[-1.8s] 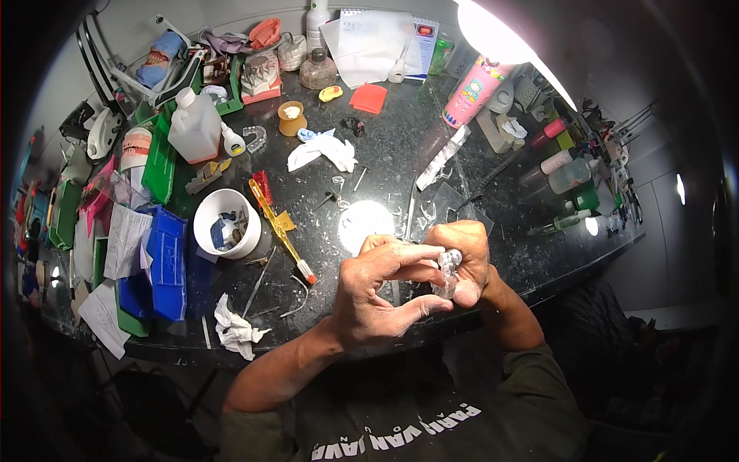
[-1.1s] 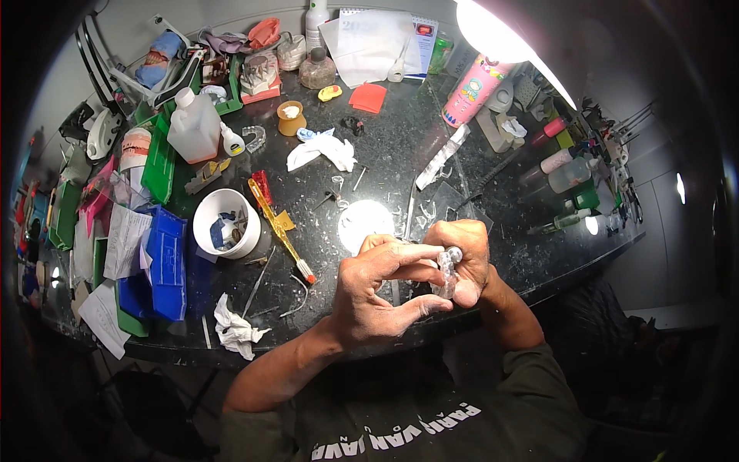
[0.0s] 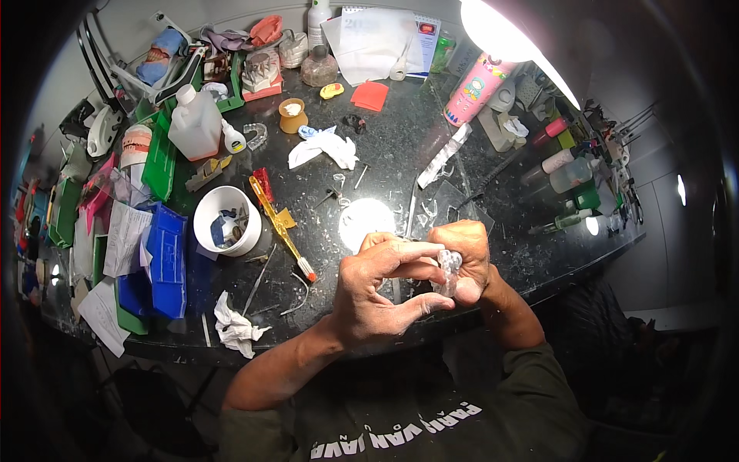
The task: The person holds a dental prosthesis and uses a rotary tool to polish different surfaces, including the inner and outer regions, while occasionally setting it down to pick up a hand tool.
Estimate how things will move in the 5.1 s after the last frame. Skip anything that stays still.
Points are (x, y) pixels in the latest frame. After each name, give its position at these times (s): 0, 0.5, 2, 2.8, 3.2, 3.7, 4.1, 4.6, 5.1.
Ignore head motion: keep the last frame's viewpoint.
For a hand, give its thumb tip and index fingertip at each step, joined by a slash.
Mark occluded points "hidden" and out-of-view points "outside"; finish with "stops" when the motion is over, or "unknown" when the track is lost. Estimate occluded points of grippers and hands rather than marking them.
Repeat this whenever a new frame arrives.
right hand: (461, 304)/(447, 261) (455, 314)/(450, 260) (455, 321)/(440, 258) (451, 321)/(438, 256) (450, 324)/(439, 259) (448, 317)/(437, 258) (447, 323)/(435, 257) (454, 315)/(439, 258) (450, 312)/(441, 260)

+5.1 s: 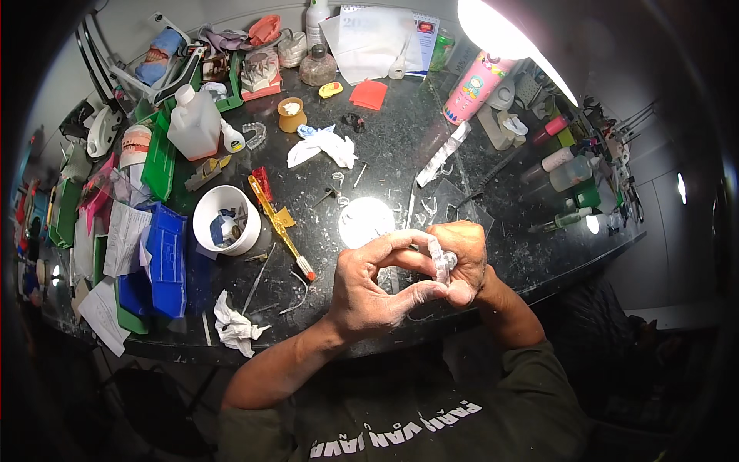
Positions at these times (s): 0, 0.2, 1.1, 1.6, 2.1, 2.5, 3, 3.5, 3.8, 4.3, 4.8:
clear plastic dental retainer: (439, 260) (439, 260) (440, 261) (432, 253) (433, 252) (435, 252) (438, 254) (436, 254) (433, 251) stops
left hand: (437, 294)/(428, 238) (438, 294)/(428, 239) (436, 293)/(426, 239) (431, 281)/(423, 238) (433, 284)/(425, 234) (432, 285)/(424, 234) (434, 288)/(427, 237) (435, 285)/(427, 236) (430, 278)/(424, 235) (425, 273)/(422, 236) (423, 269)/(422, 235)
right hand: (449, 310)/(441, 259) (450, 309)/(441, 258) (446, 311)/(440, 258) (436, 302)/(431, 250) (434, 300)/(436, 252) (438, 301)/(438, 251) (442, 306)/(442, 252) (433, 303)/(434, 254) stops

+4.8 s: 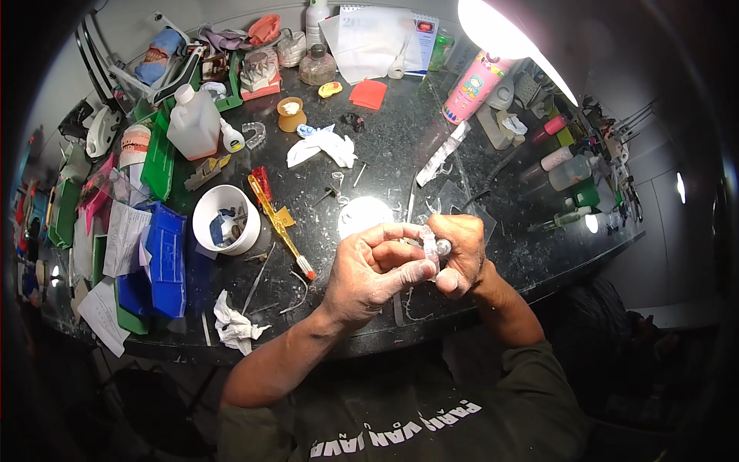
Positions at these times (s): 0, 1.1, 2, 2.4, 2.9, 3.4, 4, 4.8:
clear plastic dental retainer: (430, 247) (434, 248) (416, 232) (431, 226) (426, 244) (435, 259) stops
rotary dental handpiece: (443, 247) (447, 248) (472, 270) (486, 261) (475, 255) (449, 249) stops
left hand: (423, 268)/(422, 234) (430, 277)/(426, 238) (414, 253)/(404, 220) (431, 278)/(418, 204) (431, 274)/(425, 222) (436, 288)/(431, 238) (437, 291)/(434, 242) (436, 289)/(434, 243)
right hand: (434, 298)/(435, 245) (437, 295)/(438, 247) (419, 262)/(433, 257) (437, 252)/(445, 255) (442, 279)/(446, 252) (444, 296)/(431, 240) stops

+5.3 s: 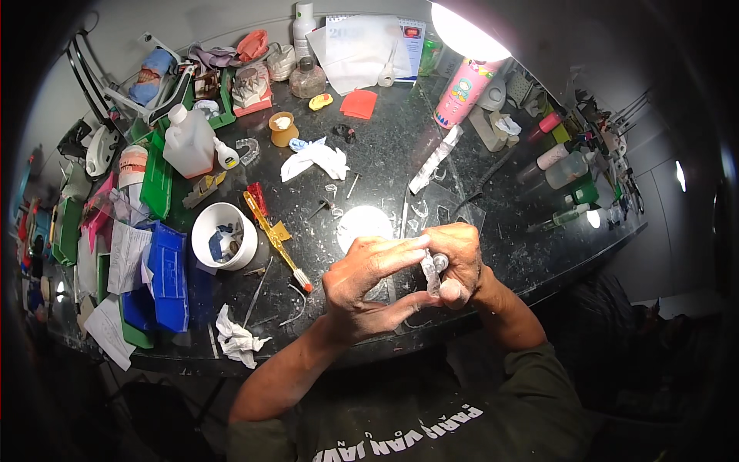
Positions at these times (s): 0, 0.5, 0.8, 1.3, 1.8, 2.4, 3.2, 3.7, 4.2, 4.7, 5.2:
left hand: (430, 299)/(421, 254) (430, 300)/(413, 250) (428, 299)/(412, 248) (430, 301)/(415, 253) (431, 303)/(418, 253) (430, 303)/(415, 252) (431, 304)/(417, 252) (430, 302)/(407, 249) (427, 302)/(406, 248) (431, 302)/(411, 249) (432, 306)/(413, 250)

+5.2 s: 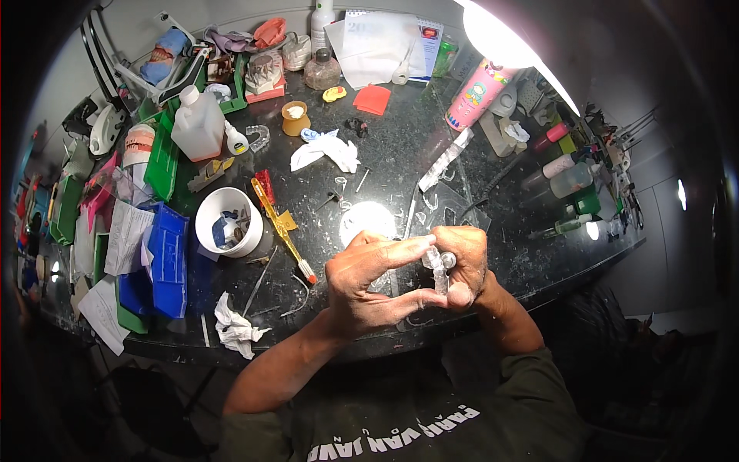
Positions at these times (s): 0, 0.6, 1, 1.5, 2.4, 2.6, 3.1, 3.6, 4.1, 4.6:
clear plastic dental retainer: (438, 269) (435, 266) (431, 262) (431, 261) (433, 264) (433, 264) (434, 265) (434, 265) (425, 261) (425, 261)
left hand: (439, 304)/(425, 246) (439, 300)/(421, 247) (433, 293)/(413, 246) (432, 293)/(416, 243) (439, 297)/(421, 250) (438, 297)/(419, 249) (438, 299)/(421, 247) (439, 298)/(420, 248) (432, 296)/(407, 247) (432, 294)/(407, 248)

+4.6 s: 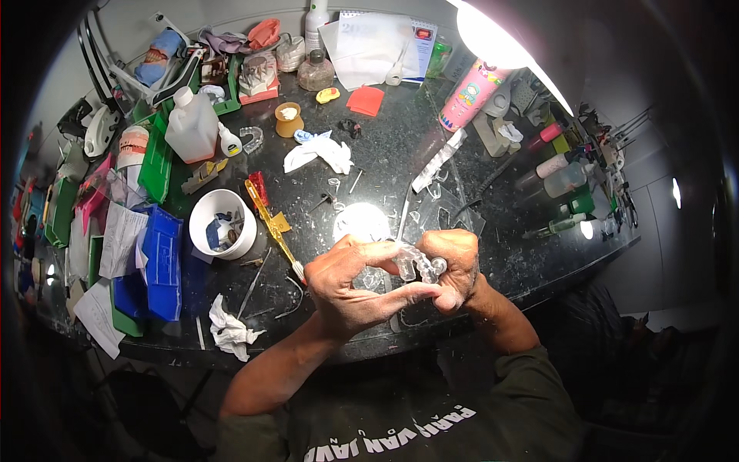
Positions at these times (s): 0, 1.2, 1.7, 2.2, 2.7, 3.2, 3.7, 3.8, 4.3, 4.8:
left hand: (425, 295)/(399, 249) (426, 296)/(403, 249) (426, 300)/(406, 249) (425, 298)/(405, 249) (424, 297)/(403, 243) (415, 271)/(421, 253) (417, 276)/(426, 261) (417, 276)/(426, 261) (417, 276)/(425, 261) (415, 269)/(424, 260)
right hand: (431, 315)/(426, 263) (431, 321)/(431, 266) (427, 324)/(426, 262) (429, 324)/(425, 265) (428, 295)/(433, 261) (427, 298)/(433, 259) (425, 309)/(431, 266) (424, 310)/(431, 266) (423, 305)/(435, 268) (421, 303)/(436, 271)

